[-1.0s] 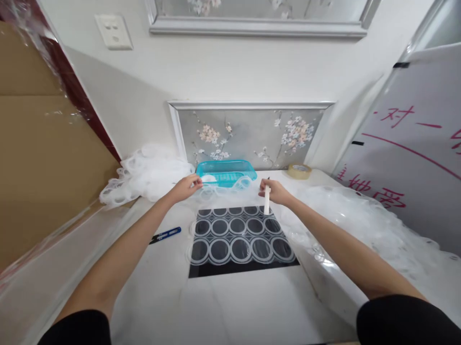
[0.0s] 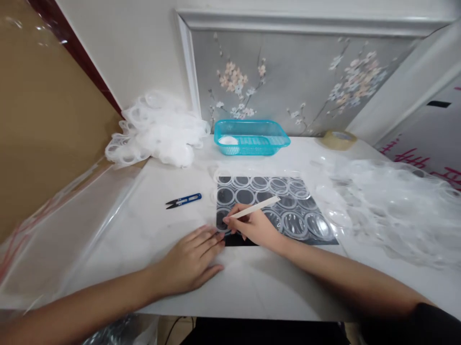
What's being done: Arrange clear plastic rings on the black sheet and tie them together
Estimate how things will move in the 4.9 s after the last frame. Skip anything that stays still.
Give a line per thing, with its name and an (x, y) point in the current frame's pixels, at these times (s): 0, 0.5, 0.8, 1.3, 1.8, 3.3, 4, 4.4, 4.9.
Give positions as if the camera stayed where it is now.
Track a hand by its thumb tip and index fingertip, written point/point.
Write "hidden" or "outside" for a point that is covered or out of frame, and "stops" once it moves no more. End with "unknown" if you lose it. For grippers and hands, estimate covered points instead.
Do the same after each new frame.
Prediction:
white flat stick tool: (254, 208) (252, 211) (259, 246) (306, 201) (285, 220) (312, 222) (303, 244) (347, 223) (339, 224)
left hand: (221, 265)/(227, 242) (217, 247)/(223, 237) (217, 245)/(222, 235) (220, 250)/(225, 237) (254, 281)/(249, 245) (277, 281)/(274, 242) (276, 282)/(274, 242) (290, 275)/(287, 248) (304, 265)/(298, 242)
right hand: (225, 219)/(230, 222) (225, 225)/(229, 229) (228, 237)/(228, 242) (265, 193)/(264, 196) (253, 225)/(256, 230) (280, 224)/(280, 228) (288, 216)/(280, 215) (313, 219)/(312, 227) (308, 223)/(308, 228)

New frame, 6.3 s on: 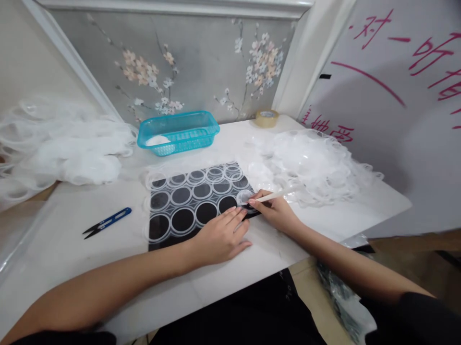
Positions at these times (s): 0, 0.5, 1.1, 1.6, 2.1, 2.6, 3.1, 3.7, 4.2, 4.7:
white flat stick tool: (271, 196) (270, 198) (278, 228) (302, 154) (250, 176) (265, 197) (270, 196) (290, 168) (269, 193) (263, 204)
small bunch of clear plastic rings: hidden hidden hidden hidden hidden hidden hidden hidden (239, 212) (243, 228)
left hand: (252, 245)/(248, 221) (252, 242)/(247, 222) (252, 241)/(248, 221) (247, 245)/(246, 228) (245, 221)/(235, 197) (242, 227)/(241, 212) (248, 242)/(246, 221) (247, 246)/(249, 221) (233, 227)/(234, 228) (232, 217)/(236, 214)
right hand: (250, 201)/(252, 206) (250, 204)/(251, 208) (250, 212)/(247, 215) (291, 162)/(294, 166) (239, 177)/(237, 184) (249, 202)/(255, 213) (248, 202)/(252, 210) (275, 164)/(269, 167) (250, 196)/(252, 202) (249, 206)/(252, 212)

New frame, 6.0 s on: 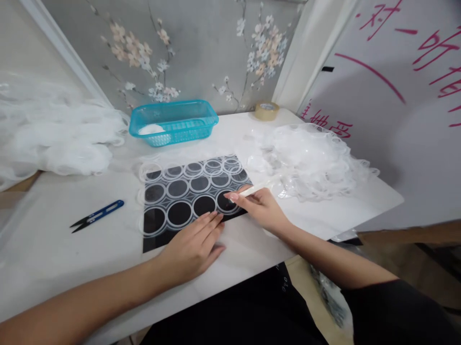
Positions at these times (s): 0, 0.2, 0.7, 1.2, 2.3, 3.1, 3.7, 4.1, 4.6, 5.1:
white flat stick tool: (254, 190) (251, 191) (254, 196) (314, 151) (227, 200) (274, 170) (215, 210) (211, 213) (222, 212) (219, 214)
small bunch of clear plastic rings: hidden hidden hidden hidden hidden (242, 179) (193, 239) (189, 243) (194, 241) (194, 247)
left hand: (225, 245)/(226, 224) (226, 247)/(225, 224) (227, 248)/(226, 224) (224, 254)/(226, 228) (205, 263)/(205, 236) (201, 269)/(203, 243) (173, 238)/(173, 207) (168, 233)/(176, 232) (163, 243)/(170, 239) (173, 252)/(173, 248)
right hand: (232, 196)/(229, 200) (226, 202)/(225, 205) (226, 207)/(224, 211) (271, 151)/(268, 156) (201, 214)/(200, 218) (249, 163)/(243, 170) (197, 210)/(186, 219) (196, 214)/(186, 223) (207, 213)/(198, 223) (204, 216)/(193, 230)

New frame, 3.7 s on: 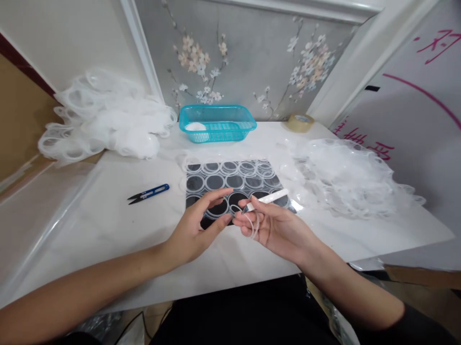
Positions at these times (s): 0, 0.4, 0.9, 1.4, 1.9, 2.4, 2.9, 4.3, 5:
white flat stick tool: (267, 199) (265, 201) (274, 202) (273, 203) (243, 183) (227, 183) stops
blue thread snips: (149, 194) (149, 194) (149, 194) (149, 194) (149, 194) (149, 194) (147, 195) (242, 202) (245, 200)
small bunch of clear plastic rings: (246, 220) (244, 223) (251, 222) (249, 227) (211, 231) (158, 236) (113, 223) (229, 221) (232, 217)
left hand: (229, 217)/(231, 190) (226, 211)/(231, 212) (226, 217)/(230, 216) (230, 227)/(229, 225) (226, 230)/(227, 232) (152, 224)/(146, 228) (116, 217)/(101, 221) (224, 204)/(219, 218) (224, 202)/(216, 213)
right hand: (250, 197)/(241, 202) (251, 200)/(243, 205) (261, 200)/(253, 208) (258, 203)/(250, 212) (235, 202)/(252, 209) (194, 159)/(190, 151) (144, 200)/(150, 198) (255, 195)/(232, 214) (256, 197)/(234, 200)

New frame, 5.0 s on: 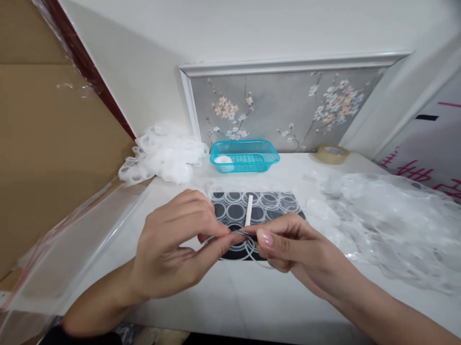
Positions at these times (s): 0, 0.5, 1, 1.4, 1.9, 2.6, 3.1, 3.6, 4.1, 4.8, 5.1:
blue thread snips: (254, 236) (251, 235) (257, 225) (254, 236) (252, 237) (251, 235) (263, 214) (270, 225) (275, 227) (258, 233) (257, 234)
left hand: (237, 235)/(228, 243) (238, 232)/(232, 239) (238, 235)/(234, 245) (237, 234)/(238, 243) (236, 233)/(235, 242) (239, 232)/(238, 242) (237, 237)/(235, 248) (237, 234)/(234, 240) (235, 231)/(238, 240) (231, 234)/(235, 244) (231, 233)/(237, 246)
right hand: (261, 236)/(244, 235) (258, 234)/(243, 234) (267, 222)/(274, 262) (261, 234)/(242, 244) (258, 233)/(244, 254) (255, 233)/(257, 262) (268, 219)/(270, 252) (251, 242)/(251, 243) (275, 205)/(254, 238) (264, 223)/(279, 266) (260, 223)/(279, 266)

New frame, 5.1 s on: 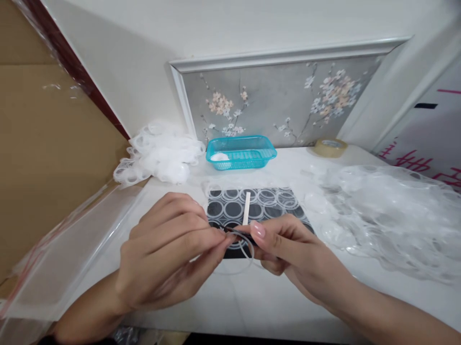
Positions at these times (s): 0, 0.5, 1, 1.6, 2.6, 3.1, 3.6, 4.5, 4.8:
blue thread snips: (248, 235) (248, 236) (248, 234) (249, 234) (247, 237) (247, 237) (247, 237) (225, 203) hidden
small bunch of clear plastic rings: (235, 252) (233, 253) (237, 256) (234, 253) (232, 252) (232, 251) (233, 251) (227, 260) (199, 263)
left hand: (221, 235)/(227, 249) (219, 233)/(225, 242) (222, 229)/(230, 243) (224, 232)/(228, 244) (221, 236)/(220, 244) (226, 235)/(223, 243) (222, 236)/(220, 244) (222, 240)/(207, 255) (198, 236)/(204, 249)
right hand: (251, 224)/(273, 266) (252, 226)/(275, 265) (252, 225)/(280, 263) (254, 223)/(276, 264) (249, 230)/(283, 259) (249, 229)/(278, 260) (248, 228)/(277, 262) (222, 197)/(224, 213) unknown

